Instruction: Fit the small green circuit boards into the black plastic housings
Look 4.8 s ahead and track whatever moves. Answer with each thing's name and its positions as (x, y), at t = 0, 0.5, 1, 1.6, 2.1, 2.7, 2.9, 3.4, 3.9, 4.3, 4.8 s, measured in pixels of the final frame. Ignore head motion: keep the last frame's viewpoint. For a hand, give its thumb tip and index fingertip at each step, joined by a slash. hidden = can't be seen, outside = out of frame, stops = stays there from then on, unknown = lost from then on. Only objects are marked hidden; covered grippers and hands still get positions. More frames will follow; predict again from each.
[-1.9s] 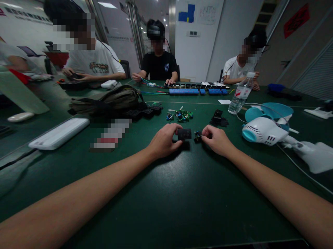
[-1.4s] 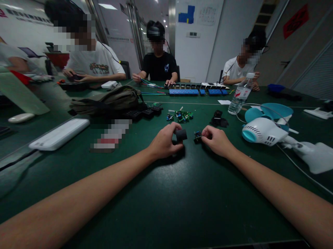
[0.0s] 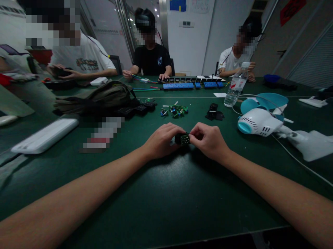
small green circuit board: (185, 139) (185, 139) (182, 138) (181, 132) (179, 133) (180, 136) (181, 136) (181, 137) (178, 136) (177, 136) (180, 136)
black plastic housing cover: hidden hidden hidden hidden hidden (189, 128) (187, 129) (185, 132) (186, 134) (185, 132) (188, 126)
left hand: (181, 143)/(185, 136) (182, 144)/(184, 135) (183, 144)/(184, 135) (180, 139)/(180, 133) (180, 140)/(177, 134) (182, 145)/(180, 133) (182, 139)/(181, 130) (182, 137)/(181, 137) (184, 142)/(187, 129) (183, 139)/(181, 129) (180, 141)/(179, 132)
right hand: (191, 136)/(192, 139) (190, 136)/(192, 138) (189, 140)/(186, 140) (202, 124)/(200, 121) (205, 123)/(206, 118) (193, 131)/(192, 125) (190, 133)/(190, 128) (191, 133)/(186, 132) (191, 139)/(187, 132) (188, 138)/(186, 128) (191, 130)/(190, 126)

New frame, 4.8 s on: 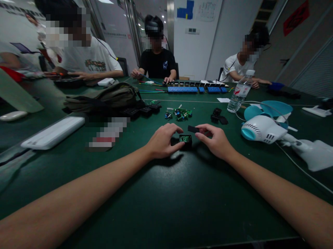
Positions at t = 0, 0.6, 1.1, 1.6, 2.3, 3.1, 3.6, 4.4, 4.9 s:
black plastic housing: (185, 142) (188, 144) (188, 144) (188, 144) (189, 144) (194, 142) (217, 131) (223, 129) (221, 128)
black plastic housing cover: (193, 129) (189, 137) (189, 138) (188, 138) (186, 138) (187, 140) hidden hidden hidden
left hand: (184, 144)/(183, 135) (185, 142)/(186, 135) (186, 142)/(185, 137) (185, 143)/(185, 137) (185, 143)/(184, 139) (182, 139)/(178, 141) (166, 131)/(164, 124) (152, 123)/(145, 115) (150, 122)/(143, 116)
right hand: (195, 133)/(194, 130) (192, 141)/(189, 135) (193, 141)/(190, 135) (193, 141)/(189, 134) (194, 145)/(186, 142) (190, 148)/(190, 141) (215, 133)/(219, 131) (224, 129)/(225, 125) (217, 128)/(219, 126)

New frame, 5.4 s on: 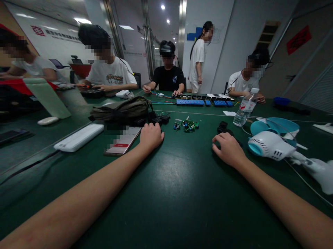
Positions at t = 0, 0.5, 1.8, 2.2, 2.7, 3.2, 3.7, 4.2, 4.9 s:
small green circuit board: hidden hidden (188, 133) (192, 148) (192, 148) (192, 148) (192, 148) (195, 145) (196, 145)
left hand: (163, 132)/(157, 129) (184, 149)/(184, 143) (184, 149)/(180, 142) (184, 148)/(180, 142) (184, 147)/(180, 142) (184, 147)/(181, 142) (185, 149)/(182, 141) (182, 147)/(183, 138) (187, 150)/(187, 141)
right hand: (213, 145)/(213, 144) (202, 147)/(200, 139) (187, 139)/(187, 133) (198, 142)/(195, 137) (221, 134)/(225, 135) (228, 130)/(230, 134) (204, 138)/(204, 142) (195, 147)/(190, 143) (191, 150)/(190, 142)

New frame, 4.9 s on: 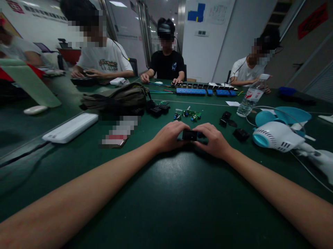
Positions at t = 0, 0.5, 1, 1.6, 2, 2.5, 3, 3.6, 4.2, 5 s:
black plastic housing cover: (204, 140) (205, 139) (205, 138) (202, 140) (204, 139) (205, 137) (200, 140) (200, 134) (200, 138) (200, 135)
left hand: (188, 141)/(189, 132) (185, 140)/(188, 132) (187, 140)/(189, 131) (186, 143)/(188, 133) (185, 142)/(189, 132) (184, 142)/(186, 134) (186, 144)/(192, 126) (188, 147)/(192, 137) (188, 143)/(190, 133) (187, 141)/(190, 133)
right hand: (193, 141)/(192, 132) (195, 140)/(193, 132) (197, 139)/(193, 131) (194, 142)/(191, 133) (197, 140)/(193, 133) (199, 138)/(192, 129) (191, 143)/(190, 128) (195, 138)/(195, 126) (197, 143)/(192, 133) (197, 142)/(194, 134)

